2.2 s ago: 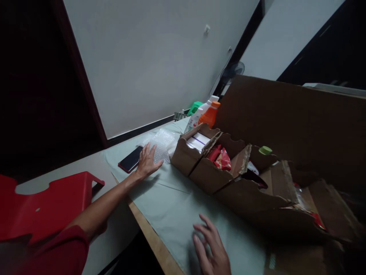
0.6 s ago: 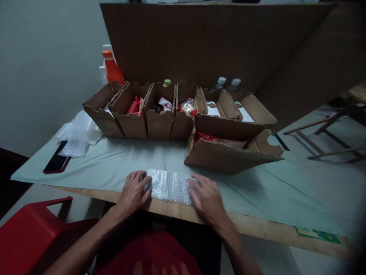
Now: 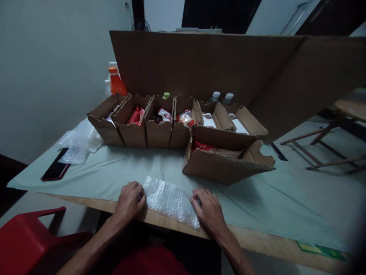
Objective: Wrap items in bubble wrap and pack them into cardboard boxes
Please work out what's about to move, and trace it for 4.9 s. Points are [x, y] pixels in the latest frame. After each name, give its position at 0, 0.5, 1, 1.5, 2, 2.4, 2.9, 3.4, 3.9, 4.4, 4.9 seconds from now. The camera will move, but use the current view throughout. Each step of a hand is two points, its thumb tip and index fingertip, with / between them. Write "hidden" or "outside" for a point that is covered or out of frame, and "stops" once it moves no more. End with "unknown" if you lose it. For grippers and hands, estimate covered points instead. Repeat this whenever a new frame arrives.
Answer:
small bubble wrap sheet: [171, 202] [172, 220] [163, 187] [164, 179] [164, 184] [165, 182] [165, 185] [158, 196] [206, 202] [214, 154] [222, 152]
left hand: [141, 193]/[142, 197] [143, 185]/[145, 187] [149, 220]/[162, 196] [152, 191]/[156, 178] [152, 202]/[161, 192] [156, 189]/[159, 181] [157, 187]/[159, 179] [159, 199]/[156, 188] [180, 187]/[179, 166] [195, 168]/[204, 165] [192, 166]/[195, 151]
right hand: [192, 196]/[192, 200] [187, 216]/[179, 203] [173, 204]/[169, 203] [179, 206]/[174, 198] [172, 199]/[167, 199] [173, 200]/[167, 194] [171, 198]/[167, 190] [168, 201]/[164, 199] [214, 203]/[209, 202] [221, 150]/[218, 154] [222, 146]/[215, 143]

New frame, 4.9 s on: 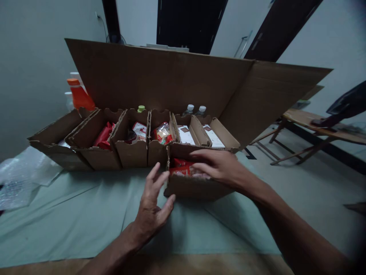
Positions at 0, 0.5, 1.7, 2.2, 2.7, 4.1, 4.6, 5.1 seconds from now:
cardboard box with red snack packets: [201, 176] [200, 174] [192, 213] [229, 182] [257, 159] [237, 147] stops
cardboard box with white carton: [218, 135] [218, 135] [218, 135] [218, 135] [218, 135] [218, 147] [260, 217] [275, 248]
right hand: [196, 166]/[190, 162] [219, 192]/[219, 183] unknown

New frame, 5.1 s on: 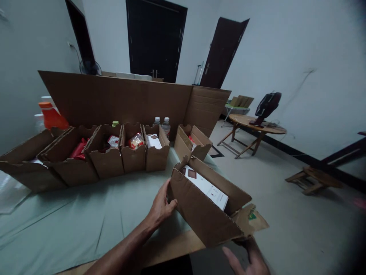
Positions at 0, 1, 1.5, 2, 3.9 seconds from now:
cardboard box with white carton: [207, 200] [142, 170] [136, 172] [131, 173] [141, 171]
left hand: [176, 199]/[172, 178] [118, 192]/[115, 188] [118, 193]/[115, 190] unknown
right hand: [227, 244]/[233, 232] [157, 186]/[159, 180] [156, 188]/[157, 180] [159, 194]/[157, 181] [195, 158]/[199, 147]

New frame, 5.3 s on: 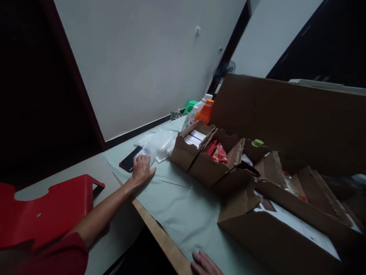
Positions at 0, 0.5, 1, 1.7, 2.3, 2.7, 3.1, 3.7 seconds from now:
long bubble wrap strip: [148, 151] [149, 148] [146, 158] [179, 218] [191, 220] [190, 220] [168, 189] [168, 189]
curled bubble wrap piece: hidden hidden [165, 149] [165, 149] [160, 146] [160, 148] outside outside
left hand: [153, 167]/[150, 160] [156, 158]/[152, 150] [151, 175]/[156, 165] [185, 233]/[190, 223] [163, 158]/[162, 149] [155, 155]/[156, 151] outside [202, 256]/[208, 233]

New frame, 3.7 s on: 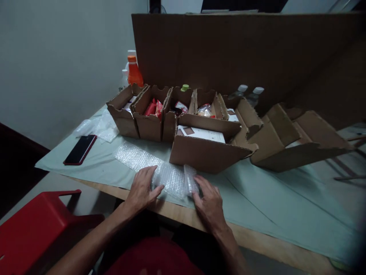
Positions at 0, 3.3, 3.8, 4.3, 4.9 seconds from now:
curled bubble wrap piece: [176, 181] [99, 145] [99, 145] [99, 145] hidden
large bubble wrap sheet: [98, 127] [97, 126] [90, 120] [100, 106] [106, 144]
left hand: [159, 185]/[159, 169] [104, 117]/[105, 115] [70, 118]/[71, 119] [78, 82]/[76, 84] [103, 147]/[112, 142]
right hand: [195, 190]/[191, 178] [161, 171]/[161, 168] [157, 169]/[157, 166] stops

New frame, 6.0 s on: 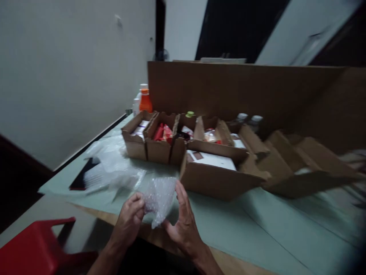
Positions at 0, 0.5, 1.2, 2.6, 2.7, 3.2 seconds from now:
bubble wrap pouch: [158, 198] [220, 236] [213, 228] [220, 235] [219, 241] [220, 231]
left hand: [145, 197]/[143, 202] [192, 217]/[186, 202] [189, 227]/[194, 227] [190, 262]/[187, 227] [198, 263]/[199, 232] [200, 235]/[197, 211]
right hand: [166, 213]/[177, 186] [237, 228]/[224, 220] [222, 232]/[214, 221] [225, 270]/[212, 247] [225, 268]/[212, 245] [243, 274]/[238, 260]

